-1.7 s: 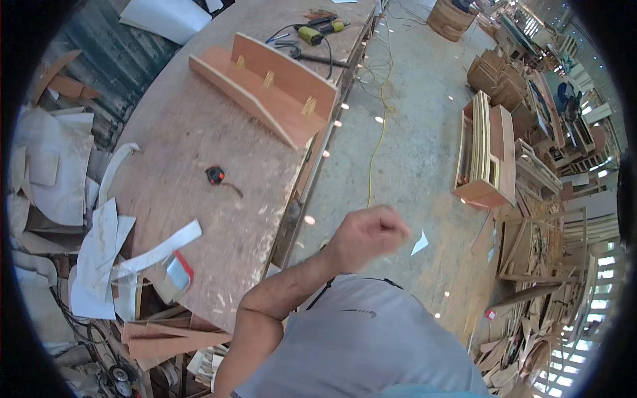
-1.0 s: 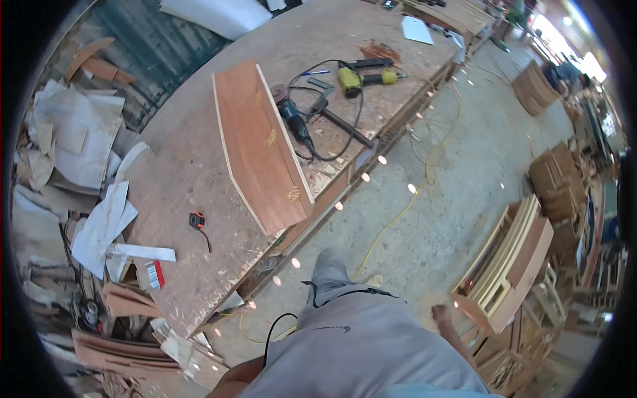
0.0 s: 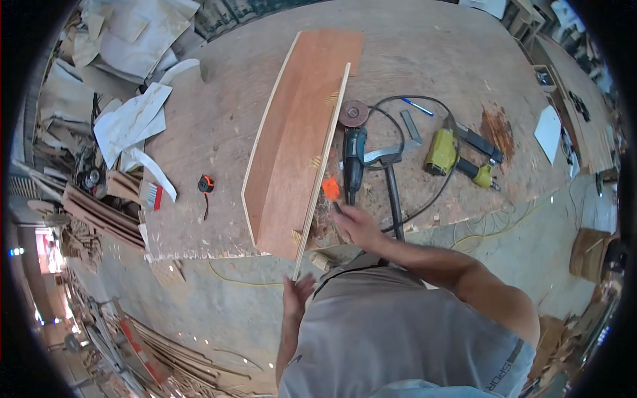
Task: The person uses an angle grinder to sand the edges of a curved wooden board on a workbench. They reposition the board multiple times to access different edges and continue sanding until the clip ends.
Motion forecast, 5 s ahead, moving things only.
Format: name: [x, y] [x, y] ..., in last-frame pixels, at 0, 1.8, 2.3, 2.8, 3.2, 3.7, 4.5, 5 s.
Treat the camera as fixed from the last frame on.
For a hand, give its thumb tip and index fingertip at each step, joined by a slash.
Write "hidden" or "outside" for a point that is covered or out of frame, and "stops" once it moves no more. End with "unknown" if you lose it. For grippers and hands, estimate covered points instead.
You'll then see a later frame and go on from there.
plywood board assembly: [297, 144] [265, 153] stops
teal angle grinder: [353, 151] [312, 235] [332, 182] [329, 197] stops
black power cord with orange plug: [330, 188] hidden outside [150, 314] [157, 285] [194, 299] [179, 256] [179, 253]
right hand: [336, 213]/[336, 222] [350, 231]/[340, 212] [363, 156]/[366, 155] [447, 202]/[459, 186] outside [287, 322]/[297, 322] [186, 254]/[189, 246] [182, 247]/[184, 241]

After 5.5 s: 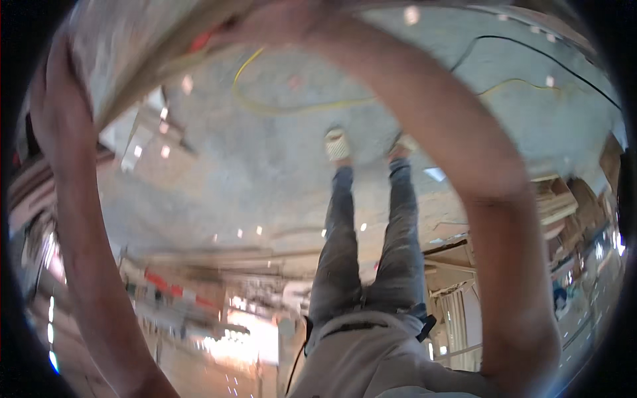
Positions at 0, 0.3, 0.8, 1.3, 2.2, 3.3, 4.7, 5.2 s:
right hand: [200, 26]/[196, 4] [180, 36]/[172, 7] [291, 112]/[289, 67] [542, 203]/[544, 202] unknown

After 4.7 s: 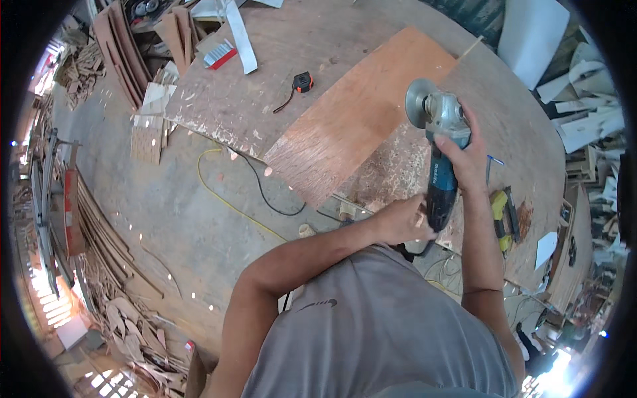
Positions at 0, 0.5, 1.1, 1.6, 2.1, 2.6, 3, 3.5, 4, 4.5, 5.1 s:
plywood board assembly: [353, 114] [353, 114] [351, 119] [350, 116] [353, 115] [365, 123] [390, 124] [401, 120] [393, 148] [381, 151] [372, 134]
teal angle grinder: [443, 159] [432, 129] [468, 108] [447, 141] [452, 149] [478, 167] [309, 189] [265, 196] [356, 120] [349, 114] [457, 109]
left hand: [428, 233]/[427, 204] [261, 216]/[265, 213] [274, 192]/[270, 191] [258, 178]/[266, 173] [269, 173]/[276, 169] [298, 186]/[303, 181] [324, 231]/[325, 212] [332, 235]/[334, 218] [323, 235]/[325, 213] [302, 201]/[302, 195] [292, 182]/[288, 176]
right hand: [437, 141]/[458, 104] [415, 135]/[424, 102] [456, 88]/[465, 80] [462, 126]/[446, 123] [469, 135]/[453, 131] [480, 147]/[490, 128] [319, 202]/[313, 143] [285, 211]/[271, 163] [347, 110]/[355, 81] [333, 126]/[328, 91] [461, 86]/[476, 76]

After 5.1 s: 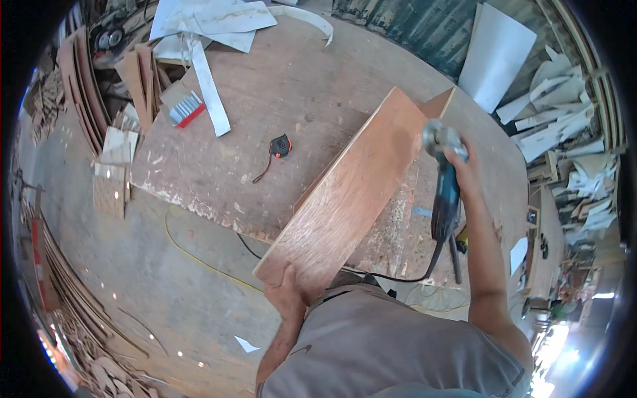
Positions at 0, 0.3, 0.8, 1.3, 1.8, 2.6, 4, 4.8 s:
plywood board assembly: [350, 191] [334, 175] [326, 181] [317, 184] [314, 186] [341, 174] [307, 197] [249, 223]
teal angle grinder: [446, 179] [444, 252] [354, 271] [289, 284] [271, 284] [327, 255] [330, 312] [232, 282]
left hand: [290, 266]/[283, 258] [279, 251]/[273, 243] [257, 254]/[254, 241] [243, 245]/[256, 235] [244, 251]/[260, 240] [252, 226]/[260, 228] [215, 252]/[220, 238] [146, 230]/[142, 230]
right hand: [447, 152]/[459, 136] [456, 238]/[471, 211] [344, 285]/[364, 249] [280, 300]/[300, 274] [263, 297]/[278, 276] [317, 272]/[340, 243] [334, 316]/[365, 309] [220, 295]/[240, 267]

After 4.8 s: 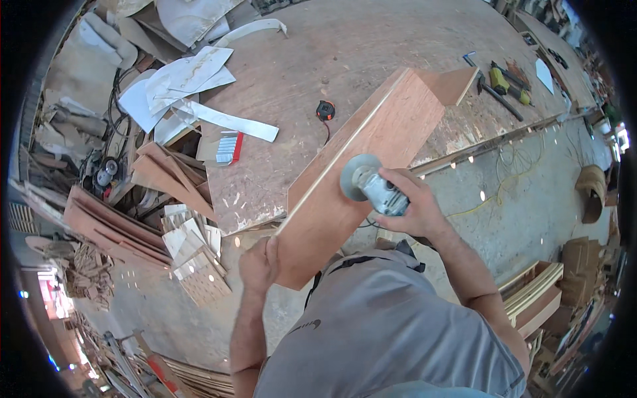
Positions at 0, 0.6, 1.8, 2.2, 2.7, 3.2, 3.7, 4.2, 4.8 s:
plywood board assembly: [353, 164] [372, 150] [376, 145] [375, 152] [366, 158] [371, 162] [375, 161] [375, 152] [366, 156]
teal angle grinder: [383, 194] [371, 174] [387, 155] [448, 108] [411, 157] [419, 134] [460, 125] [379, 167] [449, 125]
left hand: [275, 240]/[270, 248] [270, 244]/[270, 252] [280, 256]/[276, 265] [281, 259]/[277, 267] [282, 259]/[278, 266] [287, 263]/[283, 270] [284, 262]/[281, 269] [269, 253]/[267, 263] [272, 252]/[268, 261]
right hand: [380, 219]/[381, 173] [372, 200]/[370, 153] [388, 183]/[382, 137] [435, 105]/[437, 81] [406, 180]/[406, 134] [411, 152]/[407, 110] [446, 122]/[458, 91] [379, 192]/[379, 146] [438, 121]/[449, 93]

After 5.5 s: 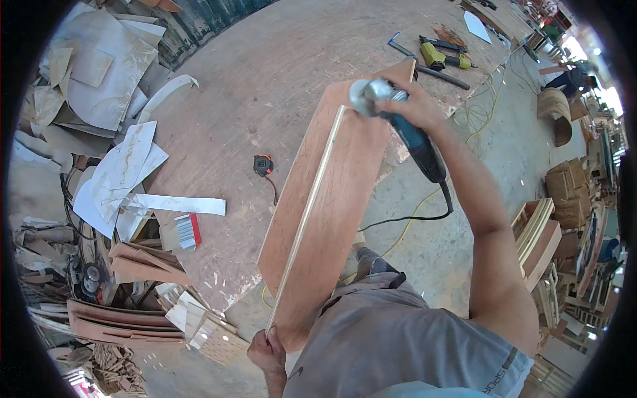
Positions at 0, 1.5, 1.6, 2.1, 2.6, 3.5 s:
plywood board assembly: [323, 199] [298, 256] [290, 263] [280, 277] [286, 272] [301, 231]
teal angle grinder: [403, 127] [344, 273] [321, 296] [265, 354] [271, 358] [398, 267]
left hand: [272, 329]/[271, 334] [285, 330]/[283, 323] [287, 325]/[283, 318] [299, 326]/[291, 315] [302, 334]/[293, 323] [307, 297]/[303, 288]
right hand: [380, 107]/[381, 80] [334, 285]/[327, 224] [317, 310]/[300, 255] [282, 367]/[244, 339] [288, 373]/[254, 345] [387, 256]/[403, 201]

